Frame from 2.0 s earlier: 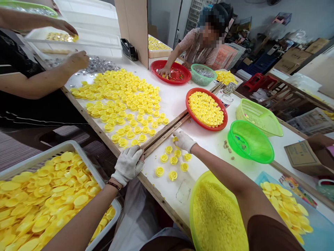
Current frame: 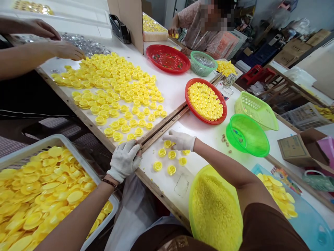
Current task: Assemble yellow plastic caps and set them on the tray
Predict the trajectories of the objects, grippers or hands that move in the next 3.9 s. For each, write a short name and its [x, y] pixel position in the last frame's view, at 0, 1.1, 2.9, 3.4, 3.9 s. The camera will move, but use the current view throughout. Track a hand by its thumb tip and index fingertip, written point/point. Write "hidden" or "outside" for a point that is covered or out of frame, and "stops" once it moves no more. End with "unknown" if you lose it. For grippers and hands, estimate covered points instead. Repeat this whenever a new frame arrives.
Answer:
yellow plastic cap: [183, 161] [183, 161] [169, 96] hidden hidden

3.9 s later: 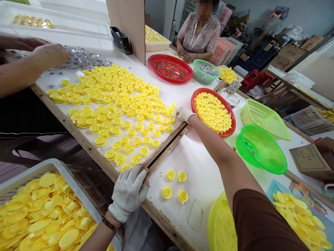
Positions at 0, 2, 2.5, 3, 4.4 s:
yellow plastic cap: [171, 174] [171, 174] [179, 131] hidden hidden

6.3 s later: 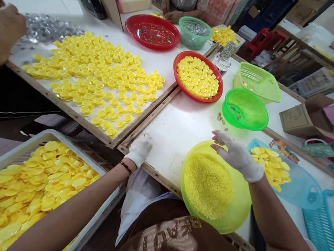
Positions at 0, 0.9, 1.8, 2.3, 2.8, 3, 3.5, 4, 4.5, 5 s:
yellow-green bowl of small yellow parts: [216, 187] [214, 184] [216, 186] [209, 184] [232, 178] [233, 180] [227, 183] [223, 186] [216, 153] [216, 140]
left hand: [146, 143]/[149, 143] [162, 132]/[163, 134] [140, 150]/[138, 151] [208, 166]/[208, 163] [176, 157]/[176, 157] [189, 157]/[191, 157] [208, 122]/[209, 121] [217, 121]/[214, 117] [213, 141]/[210, 141] [195, 186]/[192, 188]
right hand: [213, 145]/[212, 134] [239, 159]/[239, 155] [235, 160]/[235, 153] [233, 159]/[233, 154] [254, 172]/[253, 172] [256, 172]/[256, 171] [255, 169]/[254, 169] [253, 168]/[251, 165] [246, 153]/[245, 154] [257, 148]/[249, 148]

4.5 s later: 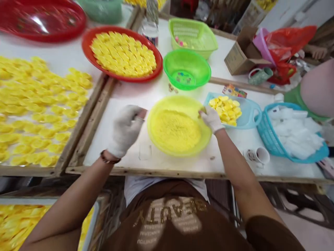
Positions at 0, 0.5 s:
yellow-green bowl of small yellow parts: [179, 125] [170, 115]
left hand: [148, 119]/[150, 120] [168, 164]/[167, 167]
right hand: [200, 113]/[201, 114] [204, 104]/[201, 107]

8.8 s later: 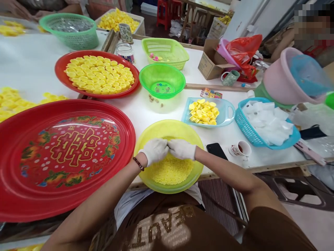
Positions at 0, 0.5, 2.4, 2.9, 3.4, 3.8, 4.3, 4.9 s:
large red floral tray: [63, 155] [78, 151] [68, 143] stops
yellow plastic cap: hidden hidden [165, 154] [152, 156] [158, 160] [160, 160] [129, 147] [116, 150]
right hand: [165, 150]/[165, 148] [227, 119]/[232, 110] unknown

